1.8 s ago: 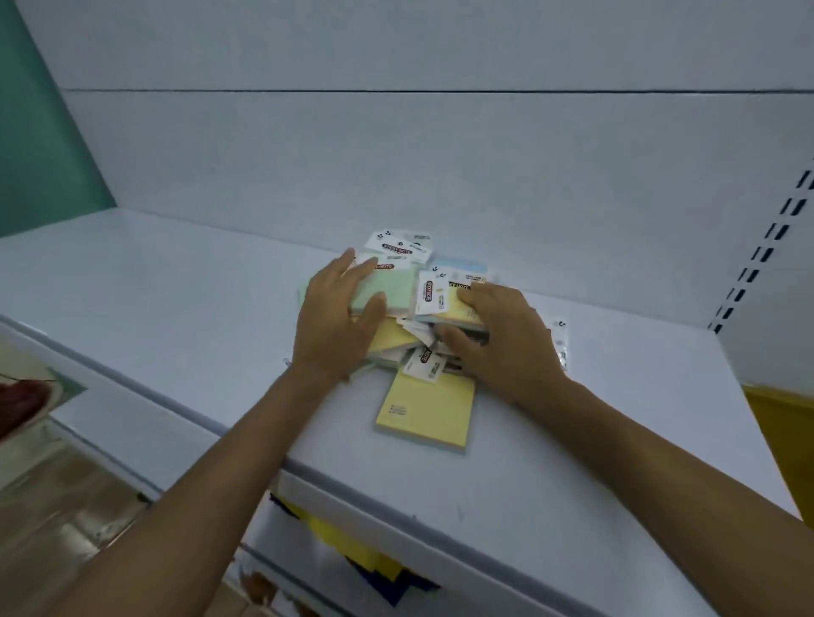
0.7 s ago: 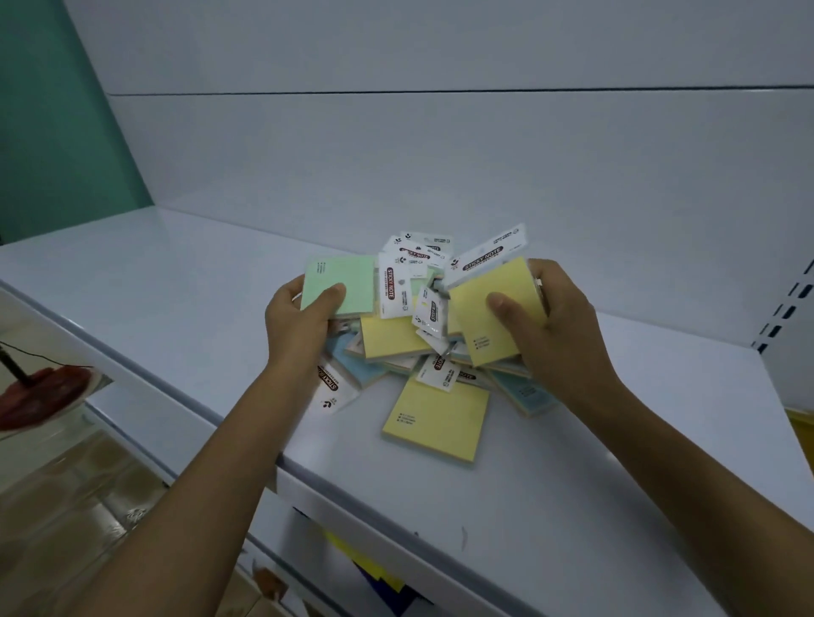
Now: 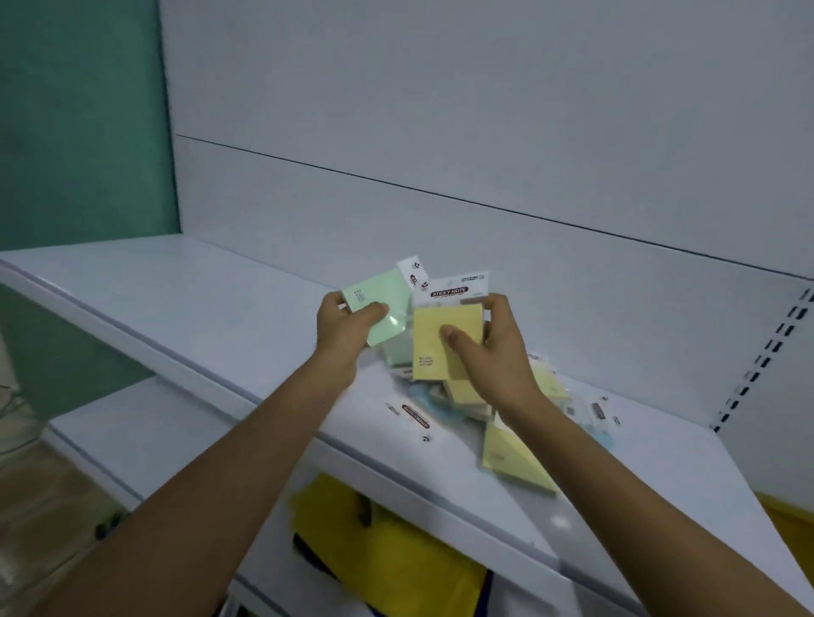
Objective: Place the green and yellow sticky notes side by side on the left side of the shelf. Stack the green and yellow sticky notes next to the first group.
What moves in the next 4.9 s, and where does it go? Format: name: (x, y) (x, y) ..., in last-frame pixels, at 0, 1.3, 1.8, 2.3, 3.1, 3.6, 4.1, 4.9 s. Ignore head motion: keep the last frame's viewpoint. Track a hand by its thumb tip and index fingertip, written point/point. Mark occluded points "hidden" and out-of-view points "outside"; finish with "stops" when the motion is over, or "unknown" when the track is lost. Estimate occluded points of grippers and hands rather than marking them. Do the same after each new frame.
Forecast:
green sticky note pack: (384, 300) outside (175, 230) (246, 245) (241, 239) (243, 239) (239, 238) (224, 233)
yellow sticky note pack: (448, 331) (13, 231) (218, 248) (271, 250) stops
left hand: (384, 307)/(359, 296) outside (155, 225)/(154, 222) (221, 235)/(227, 236) (222, 235)/(209, 229) (217, 234)/(207, 229) (207, 231)/(204, 224) (234, 371)/(278, 334)
right hand: (447, 324)/(463, 307) (6, 224)/(23, 207) (213, 254)/(236, 234) (264, 257)/(288, 253) (254, 261)/(285, 247) (264, 264)/(287, 246) (258, 259)/(284, 244) (227, 408)/(268, 381)

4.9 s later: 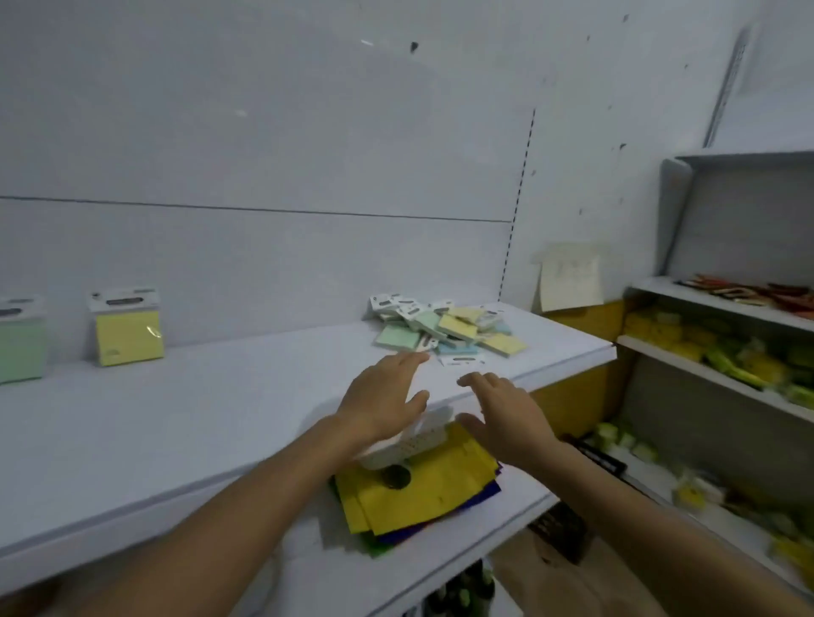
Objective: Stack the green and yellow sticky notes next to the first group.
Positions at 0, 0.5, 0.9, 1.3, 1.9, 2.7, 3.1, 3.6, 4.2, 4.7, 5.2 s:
green sticky note pack: (425, 318) (425, 318) (425, 318) (425, 318) (425, 318) (423, 311) (413, 305) (394, 311) (82, 464) (31, 411) (38, 355)
yellow sticky note pack: (467, 313) (467, 313) (467, 313) (465, 310) (464, 304) (467, 287) (456, 298) (426, 299) (197, 396) (172, 365) (142, 338)
left hand: (430, 387)/(429, 346) (479, 367)/(480, 344) (485, 336)/(482, 326) (487, 333)/(484, 331) (478, 316)/(462, 306) (409, 309)/(402, 314) (401, 305)/(396, 309) (380, 303)/(371, 306) (68, 483)/(43, 471) (8, 431)/(9, 424) (22, 369)/(11, 369)
right hand: (451, 408)/(454, 374) (518, 392)/(518, 376) (515, 339)/(515, 332) (489, 322)/(481, 308) (465, 296)/(471, 297) (476, 280)/(481, 285) (465, 294)/(464, 296) (441, 305)/(434, 292) (221, 408)/(222, 379) (181, 365)/(184, 341) (148, 345)/(154, 318)

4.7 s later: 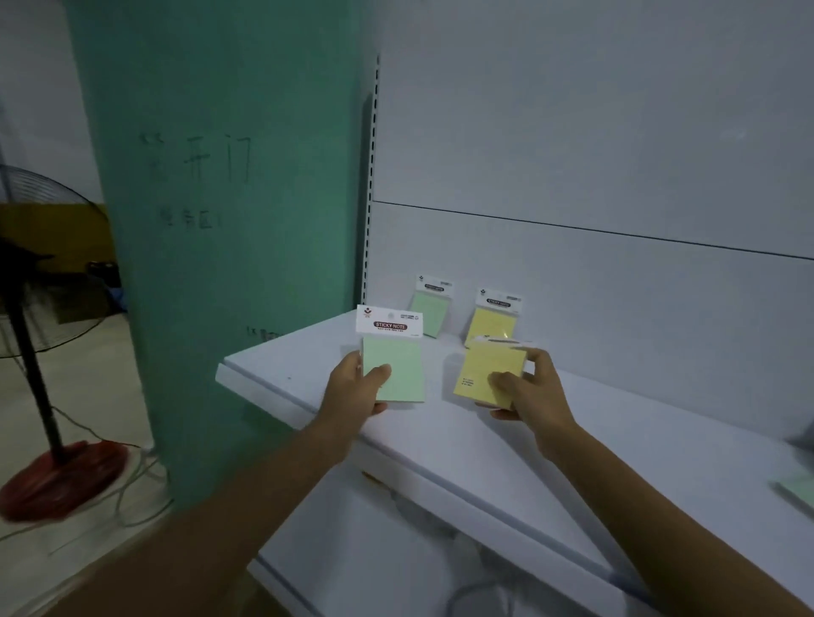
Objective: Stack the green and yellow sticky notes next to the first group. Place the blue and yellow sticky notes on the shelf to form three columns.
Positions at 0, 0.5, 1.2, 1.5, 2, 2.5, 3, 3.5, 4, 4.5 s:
green sticky note pack: (392, 356) (430, 325) (431, 310) (434, 313) (433, 311) stops
yellow sticky note pack: (491, 371) (493, 340) (492, 327) stops
left hand: (382, 363)/(382, 358) (419, 329)/(417, 327) (423, 317)/(410, 302) (423, 318)/(415, 301) (421, 315)/(419, 309) (424, 316)/(418, 304) (426, 319)/(420, 309) (426, 319)/(420, 309) (421, 313)/(411, 302) (527, 371)/(534, 334)
right hand: (495, 375)/(509, 355) (493, 347)/(508, 326) (484, 341)/(514, 332) (487, 346)/(514, 340) (488, 345)/(514, 340) (477, 339)/(510, 336) (469, 342)/(512, 339) (465, 344)/(512, 339) (478, 347)/(526, 342) (573, 451)/(638, 428)

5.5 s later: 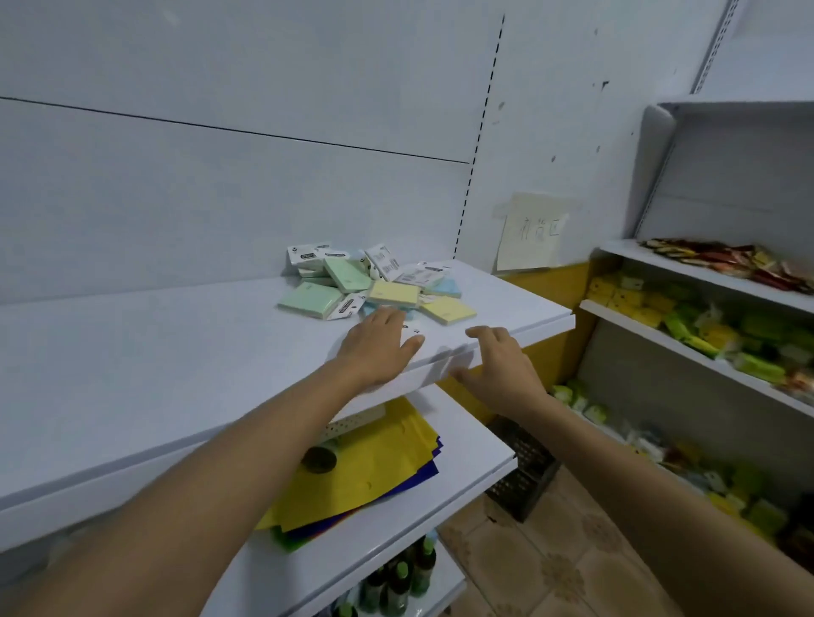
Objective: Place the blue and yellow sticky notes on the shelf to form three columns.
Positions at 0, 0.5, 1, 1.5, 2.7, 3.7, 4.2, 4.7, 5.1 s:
yellow sticky note pack: (445, 309) (433, 303) (433, 280) (439, 274) (417, 286) outside outside outside outside
blue sticky note pack: (388, 314) (388, 314) (388, 314) hidden (371, 328) hidden outside outside outside
left hand: (420, 336)/(403, 310) (424, 344)/(405, 322) (423, 329)/(392, 307) (414, 324)/(366, 299) (366, 333)/(346, 327) unknown
right hand: (450, 363)/(466, 328) (416, 307)/(439, 300) (424, 281)/(431, 278) (434, 277)/(441, 263) (423, 289)/(423, 282) outside outside outside (11, 228)/(18, 241)

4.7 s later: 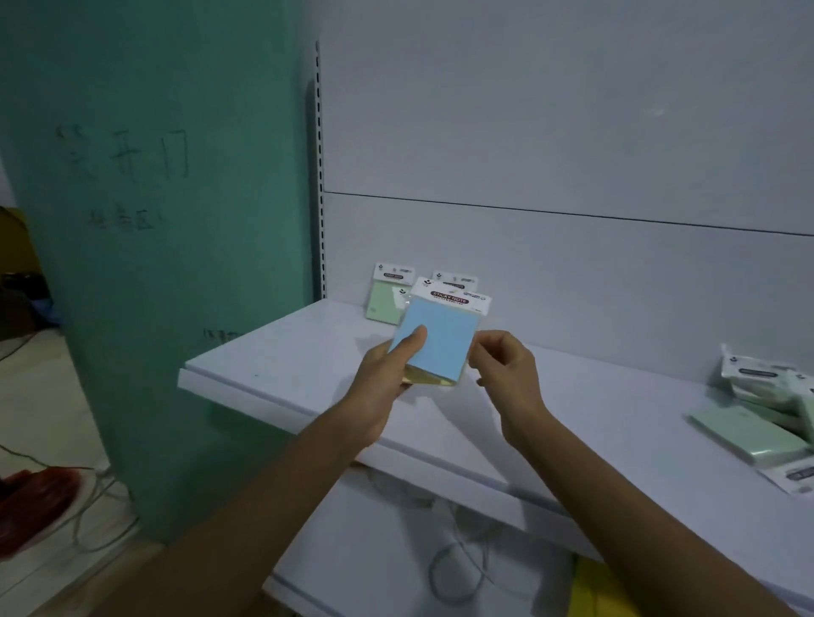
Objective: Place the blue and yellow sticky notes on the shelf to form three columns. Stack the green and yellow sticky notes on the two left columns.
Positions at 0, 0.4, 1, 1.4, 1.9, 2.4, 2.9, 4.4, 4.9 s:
yellow sticky note pack: (426, 377) (466, 318) (453, 315) (454, 316) (465, 315) (464, 315) (464, 314) (458, 308) (458, 308)
blue sticky note pack: (439, 332) (503, 303) (533, 323) (532, 323) (533, 321) (541, 321) stops
green sticky note pack: (753, 439) (753, 439) (753, 439) (753, 439) (753, 439) (753, 439) (753, 439) (753, 439) (756, 463)
left hand: (423, 332)/(432, 334) (499, 318)/(499, 309) (447, 326)/(438, 295) (446, 324)/(430, 298) (455, 327)/(450, 322) (456, 324)/(447, 303) (454, 320)/(438, 293) outside/(813, 453) (787, 456)/(731, 404)
right hand: (466, 341)/(465, 342) (518, 299)/(517, 308) (541, 332)/(552, 327) (537, 333)/(551, 332) (537, 333)/(549, 332) (550, 326)/(565, 326) (547, 327)/(566, 329) outside outside

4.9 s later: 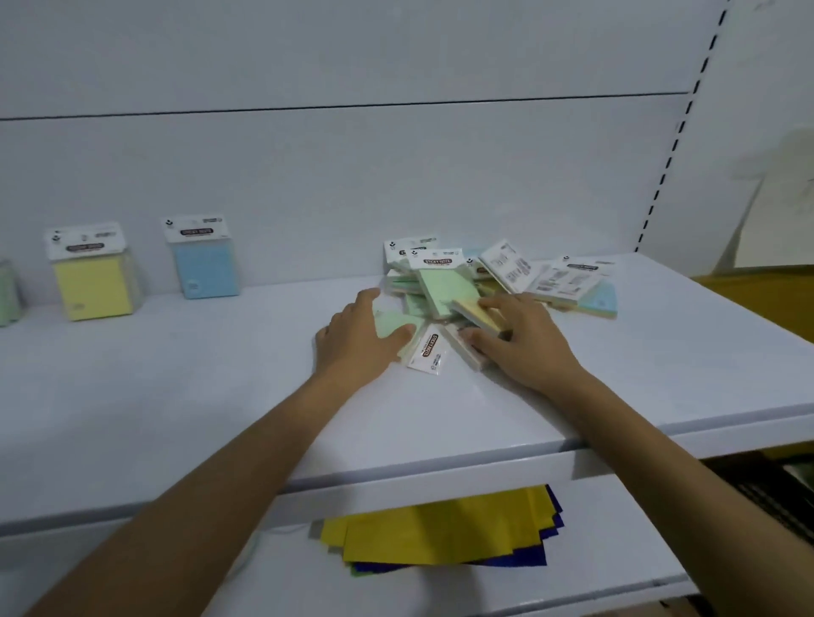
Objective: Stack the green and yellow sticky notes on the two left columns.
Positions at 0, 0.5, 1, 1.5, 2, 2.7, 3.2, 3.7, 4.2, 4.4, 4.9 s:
green sticky note pack: (402, 335) (386, 331) (373, 319) (331, 316) (189, 340) outside outside outside (1, 293) (5, 293) (6, 287)
yellow sticky note pack: (481, 315) (519, 290) (453, 305) (455, 303) (273, 301) (45, 285) (51, 282) (84, 282) (87, 280) stops
left hand: (409, 322)/(375, 289) (372, 295)/(365, 295) (345, 284)/(342, 288) (301, 304)/(300, 307) (151, 340)/(169, 327) outside outside outside outside outside outside
right hand: (468, 328)/(479, 300) (526, 282)/(518, 288) (476, 319)/(467, 288) (479, 302)/(490, 260) (282, 334)/(285, 295) (77, 288)/(83, 269) (81, 287)/(91, 264) (87, 293)/(131, 262) (86, 312)/(126, 262) (90, 312)/(130, 265) (91, 312)/(131, 267)

